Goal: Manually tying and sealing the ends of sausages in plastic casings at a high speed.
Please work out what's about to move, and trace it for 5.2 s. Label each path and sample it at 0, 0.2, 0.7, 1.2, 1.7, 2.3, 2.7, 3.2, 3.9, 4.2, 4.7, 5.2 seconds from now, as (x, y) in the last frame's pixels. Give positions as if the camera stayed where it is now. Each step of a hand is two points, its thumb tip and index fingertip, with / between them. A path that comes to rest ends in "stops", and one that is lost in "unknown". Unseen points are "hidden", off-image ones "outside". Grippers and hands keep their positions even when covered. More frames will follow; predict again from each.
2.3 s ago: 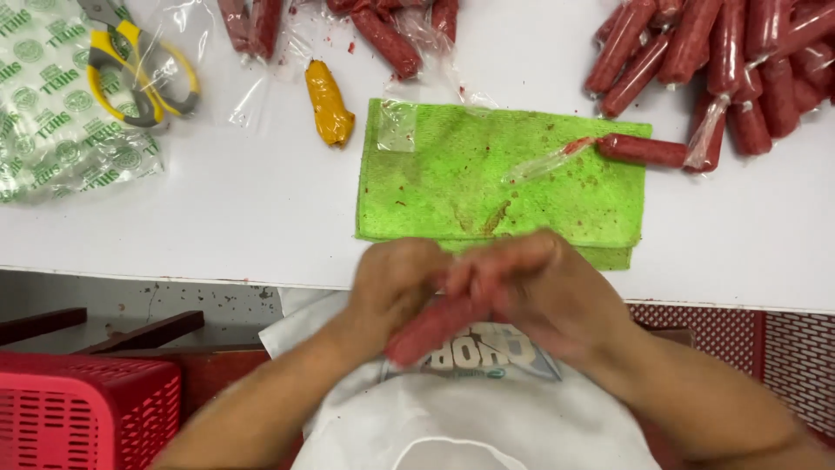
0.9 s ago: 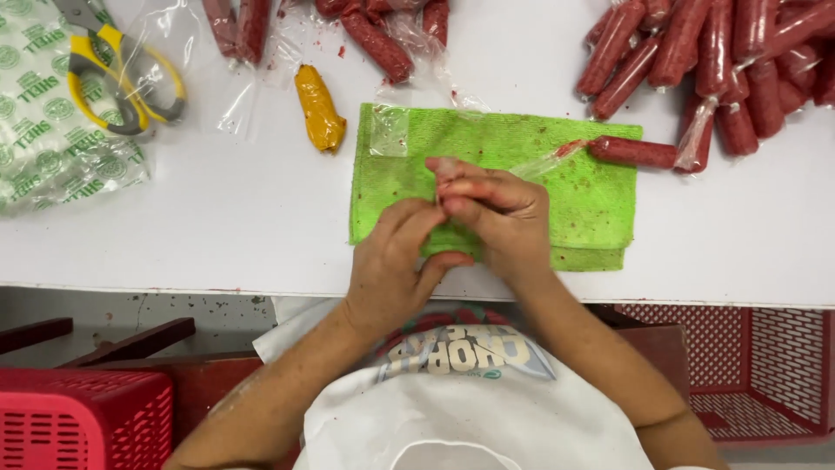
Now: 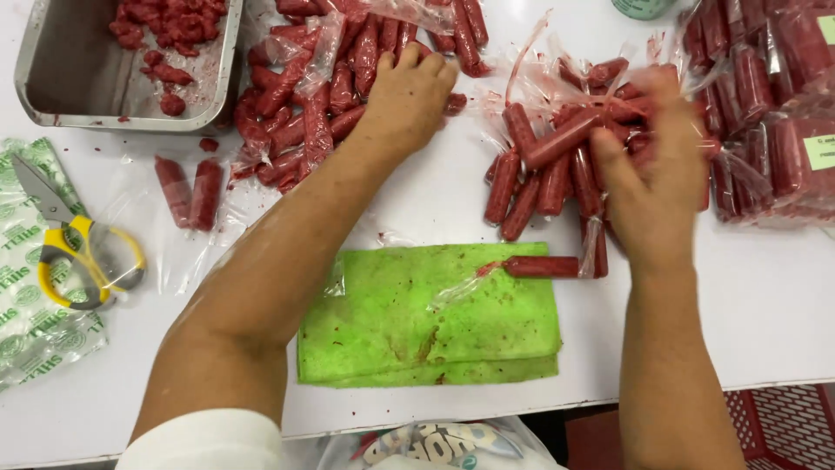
yellow wrapped pricking tool: (259, 265) (259, 265) (259, 265) (259, 265) (259, 265) (259, 265) (259, 265) (303, 302) (386, 316) (346, 316) (353, 323) (360, 299)
red sausage in plastic casing: (564, 136) (524, 120) stops
red sausage in plastic casing: (453, 102) (452, 75) (395, 315) (404, 373) (380, 381) (389, 363) (394, 353) (401, 304) (405, 311) (401, 304) (415, 280) (412, 279)
left hand: (448, 124)/(458, 60) (449, 92)/(440, 85) (384, 340)/(415, 307) (351, 338)/(354, 361) (380, 318)/(407, 306) (400, 277)/(395, 305) (246, 231)/(241, 215) (309, 320)/(295, 289) (360, 318)/(376, 304) (344, 321)/(332, 301) (357, 335)/(342, 311) (364, 307)/(355, 284)
right hand: (599, 126)/(631, 75) (495, 264)/(480, 246) (484, 237)/(476, 248) (391, 398)/(415, 375) (400, 338)/(377, 335) (420, 337)/(404, 330) (442, 325)/(435, 350) (430, 253)/(432, 263) (425, 300)/(431, 308) (444, 289)/(445, 298) (460, 256)/(461, 259) (457, 259)/(460, 265)

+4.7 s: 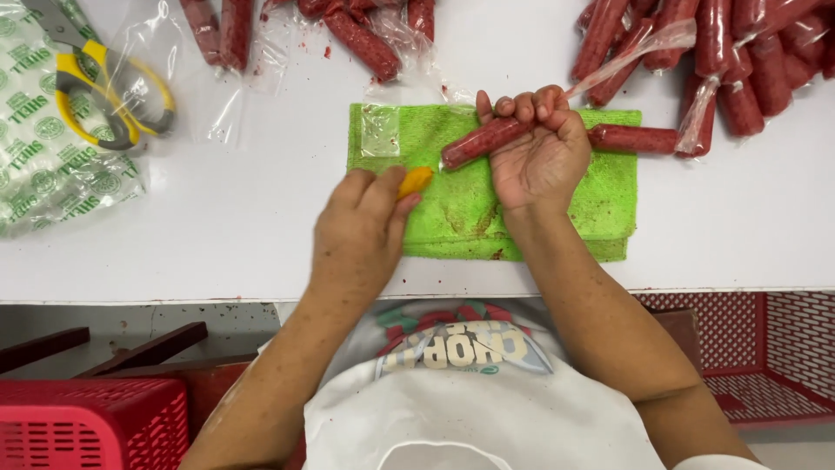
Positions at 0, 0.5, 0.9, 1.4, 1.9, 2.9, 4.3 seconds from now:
yellow wrapped pricking tool: (412, 181) (417, 159) (429, 161) (373, 153) stops
red sausage in plastic casing: (483, 140) (481, 137) (484, 138) (498, 167) (454, 224) hidden (496, 221)
left hand: (413, 197)/(399, 169) (421, 169)/(411, 143) (428, 171)/(425, 144) (517, 128)/(536, 122) (415, 296)/(434, 314) (471, 200)/(459, 234) (431, 108)/(440, 112)
right hand: (543, 111)/(545, 114) (540, 113)/(543, 119) (540, 109)/(542, 118) (512, 150)/(507, 174) (418, 296)/(422, 285) (498, 201)/(484, 205) (477, 178)/(467, 198)

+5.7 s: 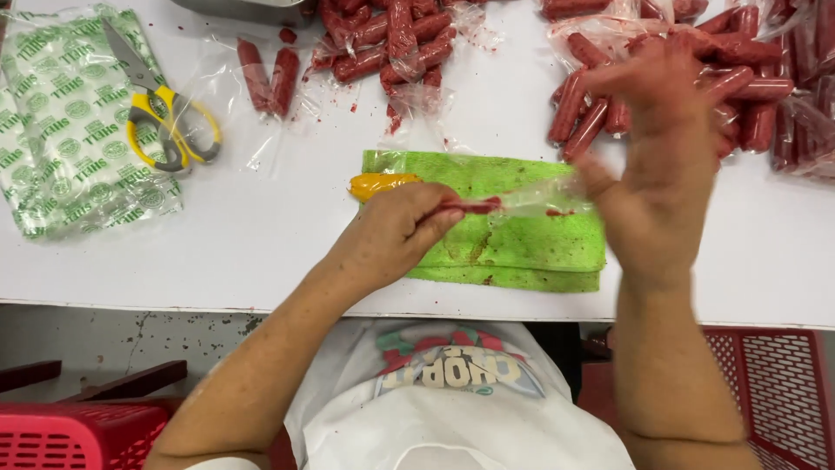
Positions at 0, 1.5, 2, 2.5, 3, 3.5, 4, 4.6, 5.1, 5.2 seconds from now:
red sausage in plastic casing: (450, 206) hidden hidden hidden (456, 349) (450, 229) hidden hidden (650, 50) outside
left hand: (456, 215)/(451, 218) (300, 202)/(312, 202) (305, 72)/(336, 74) (320, 268)/(341, 206) (434, 314)/(450, 307) (434, 216)/(445, 214) (476, 257)/(452, 233) (473, 207)/(477, 213) (418, 144)/(439, 89) (425, 113)/(425, 104)
right hand: (574, 151)/(649, 56) outside (338, 103)/(356, 128) (464, 229)/(465, 248) (492, 349)/(483, 344) (458, 225)/(458, 235) (455, 227)/(456, 214) (447, 230)/(446, 214) outside (655, 1)/outside

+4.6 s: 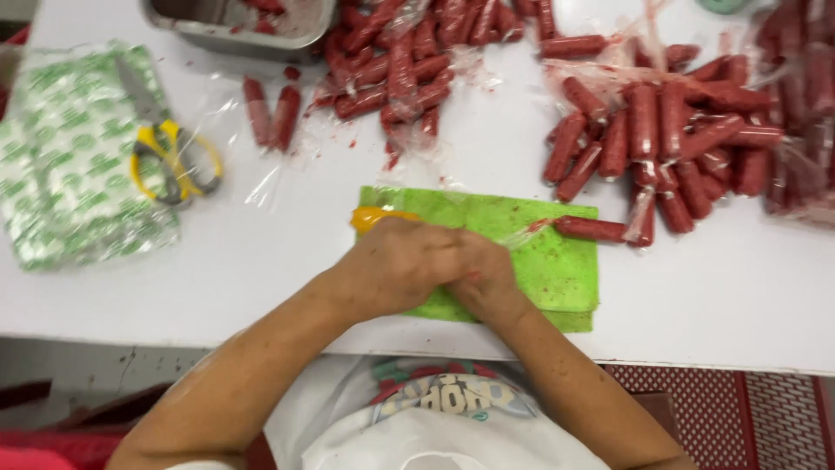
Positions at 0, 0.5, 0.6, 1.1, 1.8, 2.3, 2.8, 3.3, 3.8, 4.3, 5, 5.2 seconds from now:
red sausage in plastic casing: hidden (638, 115) (651, 66) (581, 62) stops
red sausage in plastic casing: (429, 120) (429, 120) (427, 124) (463, 208) (434, 276) (438, 286) (419, 426) (408, 254) (434, 263) (457, 272) (534, 233) (653, 108)
red sausage in plastic casing: (402, 72) (402, 72) (402, 72) (402, 72) (402, 72) (402, 72) (402, 72) (402, 72) (402, 72) (402, 72) (402, 72) (423, 103)
left hand: (467, 257)/(472, 260) (416, 183)/(438, 131) (423, 154)/(424, 146) (492, 73)/(496, 102) (463, 215)/(468, 231) (377, 355)/(402, 381) (402, 373)/(402, 382) (457, 286)/(463, 294) (469, 305)/(450, 309) (465, 303)/(434, 257) (454, 143)/(476, 147) (406, 126)/(410, 121)
right hand: (443, 270)/(443, 252) (665, 55)/(698, 11) (641, 76)/(671, 17) (478, 173)/(471, 186) (439, 276)/(442, 280) (394, 347)/(392, 336) (448, 415)/(443, 408) (453, 260)/(454, 252) (470, 306)/(467, 309) (461, 265)/(470, 257) (533, 193)/(517, 205) (629, 122)/(676, 42)

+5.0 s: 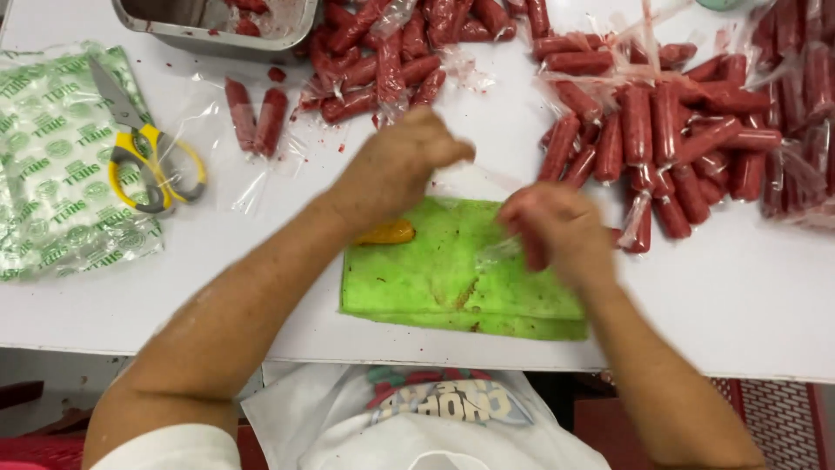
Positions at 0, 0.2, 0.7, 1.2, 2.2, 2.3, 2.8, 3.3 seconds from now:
red sausage in plastic casing: (528, 240) (651, 113) hidden hidden hidden hidden hidden hidden
red sausage in plastic casing: (390, 72) (414, 109) (475, 203) (451, 146) (426, 226) (415, 222) (345, 240) hidden
left hand: (446, 150)/(469, 153) (397, 129)/(401, 124) (477, 111)/(491, 63) (455, 140)/(467, 154) (437, 246)/(432, 231) (434, 261)/(435, 181) (329, 276)/(357, 173) (220, 278)/(243, 260)
right hand: (527, 201)/(511, 213) (626, 128)/(676, 45) (488, 124)/(478, 145) (684, 26)/outside (460, 192)/(463, 214) (432, 200)/(426, 215) (366, 182)/(372, 196) outside

